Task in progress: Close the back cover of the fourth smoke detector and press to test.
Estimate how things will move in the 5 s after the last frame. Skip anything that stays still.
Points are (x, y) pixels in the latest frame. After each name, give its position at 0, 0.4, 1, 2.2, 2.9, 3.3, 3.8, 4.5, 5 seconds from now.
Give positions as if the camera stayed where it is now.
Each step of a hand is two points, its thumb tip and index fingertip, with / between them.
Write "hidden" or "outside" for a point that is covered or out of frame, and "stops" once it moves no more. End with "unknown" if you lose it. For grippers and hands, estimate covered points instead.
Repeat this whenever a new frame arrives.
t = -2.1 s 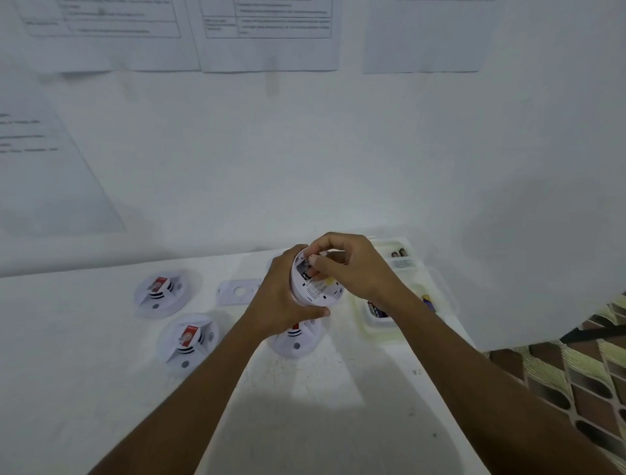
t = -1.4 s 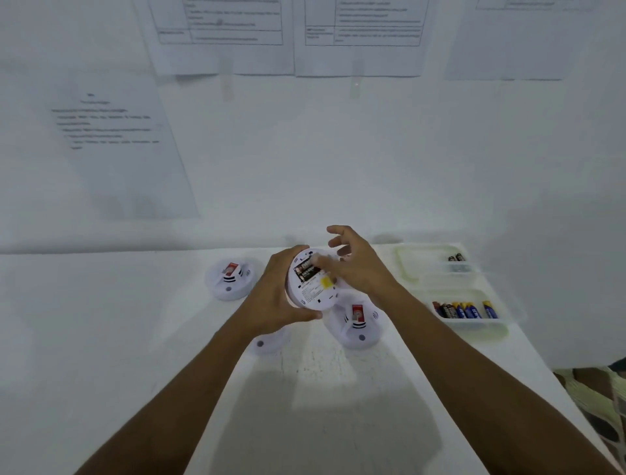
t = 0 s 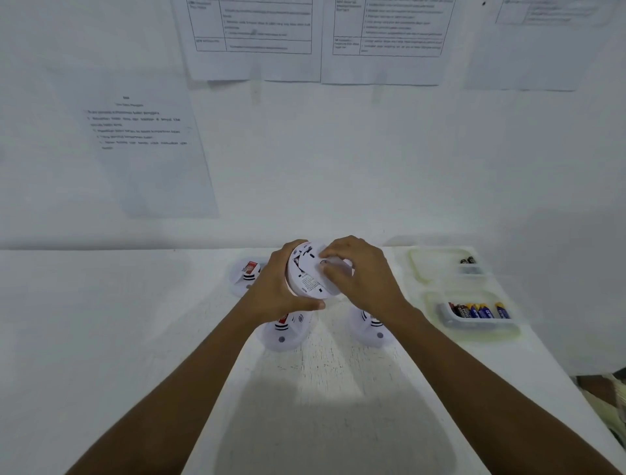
white round smoke detector (fourth): (313, 271) (311, 275) (305, 276) (322, 271) (322, 277) (323, 280) (328, 285) (328, 294) (328, 305)
left hand: (326, 305)/(310, 246) (327, 306)/(315, 253) (322, 307)/(306, 252) (313, 283)/(307, 246) (316, 280)/(305, 250) (314, 286)/(309, 256) (319, 292)/(314, 262) (317, 304)/(313, 272) (317, 314)/(313, 281)
right hand: (320, 266)/(320, 256) (305, 282)/(311, 256) (308, 265)/(312, 254) (347, 263)/(334, 250) (321, 293)/(336, 260) (321, 296)/(336, 263) (326, 302)/(340, 269) (337, 304)/(343, 277) (337, 312)/(343, 286)

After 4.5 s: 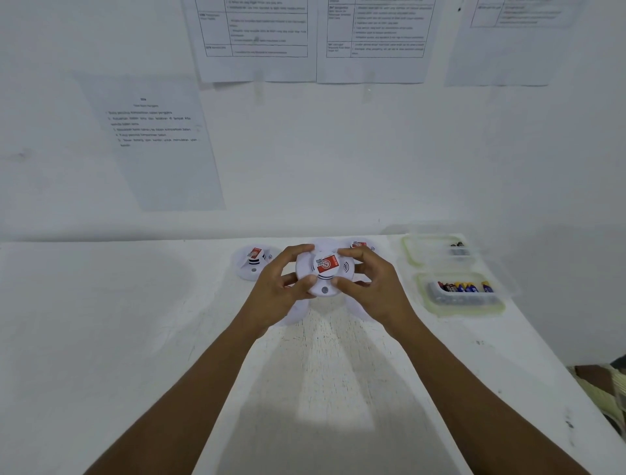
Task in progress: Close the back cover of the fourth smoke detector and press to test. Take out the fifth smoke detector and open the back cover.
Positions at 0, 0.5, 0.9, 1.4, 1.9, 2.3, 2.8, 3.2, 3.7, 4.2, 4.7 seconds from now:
white round smoke detector (fourth): (325, 267) (325, 277) (327, 281) (330, 280) (330, 278) (330, 276) (329, 271) (324, 264) (312, 251) (309, 256) (307, 255)
left hand: (316, 275)/(312, 248) (315, 283)/(312, 255) (317, 287)/(312, 259) (319, 285)/(316, 259) (320, 285)/(315, 258) (320, 282)/(317, 254) (318, 277)/(315, 250) (316, 271)/(311, 245) (308, 253)/(301, 234) (306, 254)/(301, 240) (341, 260)/(338, 234)
right hand: (333, 276)/(339, 253) (333, 282)/(338, 260) (335, 287)/(339, 265) (337, 285)/(342, 263) (337, 284)/(343, 262) (338, 281)/(344, 258) (336, 278)/(342, 255) (330, 274)/(337, 250) (318, 256)/(321, 237) (315, 254)/(319, 246) (364, 244)/(365, 235)

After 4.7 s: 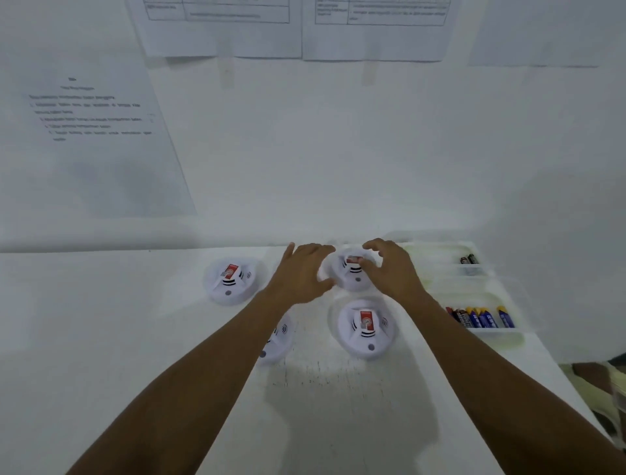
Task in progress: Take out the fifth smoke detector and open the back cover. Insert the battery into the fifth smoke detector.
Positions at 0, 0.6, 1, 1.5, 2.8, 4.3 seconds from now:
white round smoke detector (fifth): (353, 267) (362, 259) (362, 272) (364, 305) (349, 327) (316, 290)
white plastic back cover: hidden hidden (361, 271) (363, 302) (350, 327) (356, 275)
left hand: (334, 279)/(331, 247) (356, 272)/(347, 243) (368, 303)/(342, 246) (365, 344)/(350, 272) (352, 364)/(341, 293) (327, 324)/(312, 265)
right hand: (361, 261)/(363, 248) (374, 280)/(376, 245) (385, 275)/(394, 250) (393, 297)/(386, 288) (347, 355)/(353, 287) (361, 262)/(353, 246)

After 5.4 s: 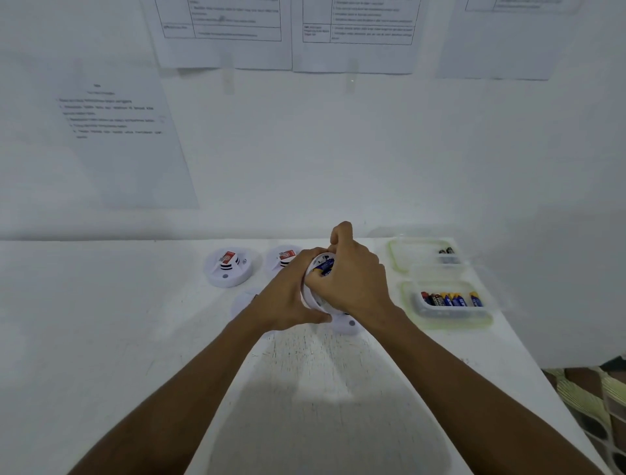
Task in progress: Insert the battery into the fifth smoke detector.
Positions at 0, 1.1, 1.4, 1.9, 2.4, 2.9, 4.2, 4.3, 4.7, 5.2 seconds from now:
white round smoke detector (fifth): (323, 282) (403, 281) (420, 281) (418, 286) (402, 289) (412, 281) (400, 253) (396, 252) (389, 251) (391, 258)
blue and yellow AA battery: (326, 264) (468, 292) (476, 299) stops
blue and yellow AA battery: hidden (396, 274) (412, 274) (414, 278) (399, 281) (449, 261) (466, 297) stops
black AA battery: (450, 251) (450, 251) (450, 251) (450, 251) (450, 251) (450, 251) (450, 251) (431, 248) (428, 243) (406, 241)
left hand: (334, 313)/(327, 253) (408, 318)/(404, 257) (425, 318)/(420, 257) (430, 323)/(420, 260) (408, 321)/(407, 271) (419, 317)/(410, 257) (408, 284)/(395, 227) (405, 284)/(391, 227) (399, 282)/(385, 226) (404, 289)/(388, 234)
right hand: (316, 268)/(335, 246) (470, 281)/(465, 261) (475, 281)/(466, 265) (435, 275)/(434, 275) (417, 272)/(417, 274) (456, 256)/(461, 252) (441, 247)/(433, 242) (431, 252)/(427, 245) (424, 245)/(422, 239) (403, 234)/(409, 235)

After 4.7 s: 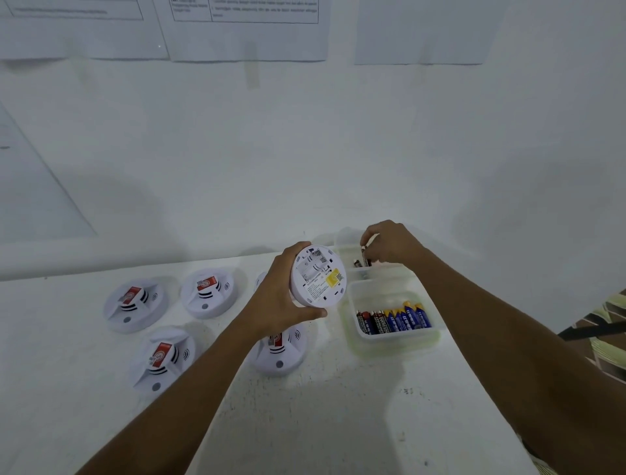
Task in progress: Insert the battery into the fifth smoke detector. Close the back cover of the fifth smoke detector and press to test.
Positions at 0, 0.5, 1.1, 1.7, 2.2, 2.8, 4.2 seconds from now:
white round smoke detector (fifth): (318, 276) (317, 287) (303, 289) (300, 280) (308, 287) (295, 308) (207, 301)
white plastic back cover: (261, 281) (261, 281) hidden hidden hidden hidden (277, 283)
black AA battery: (367, 258) (323, 277) (297, 295) (292, 274) (300, 284) (280, 316) (170, 304)
black AA battery: (358, 263) hidden hidden hidden (325, 261) (283, 295) (198, 287)
left hand: (330, 313)/(312, 246) (333, 324)/(313, 257) (317, 328)/(299, 259) (309, 318)/(292, 249) (320, 324)/(308, 260) (309, 344)/(297, 281) (217, 341)/(198, 276)
right hand: (366, 257)/(364, 249) (328, 258)/(335, 258) (317, 279)/(309, 272) (354, 267)/(359, 257) (333, 264)/(333, 253) (286, 294)/(289, 289) (281, 275)/(272, 258)

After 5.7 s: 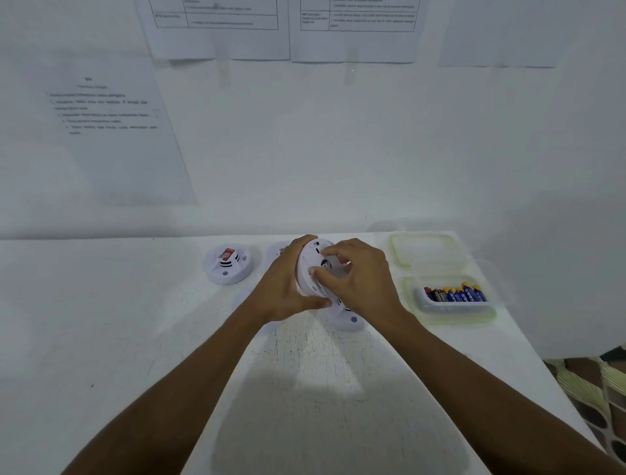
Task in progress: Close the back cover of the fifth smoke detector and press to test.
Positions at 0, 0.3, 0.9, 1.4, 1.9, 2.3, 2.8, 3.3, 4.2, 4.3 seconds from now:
white round smoke detector (fifth): (318, 268) (314, 267) (329, 265) (330, 266) (331, 270) (333, 273) (332, 278) (334, 282) (333, 296) (333, 297)
left hand: (337, 296)/(323, 250) (337, 291)/(316, 243) (326, 276)/(314, 233) (322, 276)/(318, 244) (321, 275)/(317, 247) (323, 277)/(319, 250) (322, 283)/(318, 254) (322, 288)/(321, 258) (320, 300)/(321, 273) (320, 302)/(321, 275)
right hand: (311, 266)/(321, 249) (305, 270)/(316, 245) (347, 246)/(351, 234) (349, 261)/(345, 246) (330, 287)/(344, 252) (333, 289)/(347, 254) (332, 295)/(347, 261) (347, 287)/(347, 265) (347, 303)/(346, 280) (346, 304)/(346, 282)

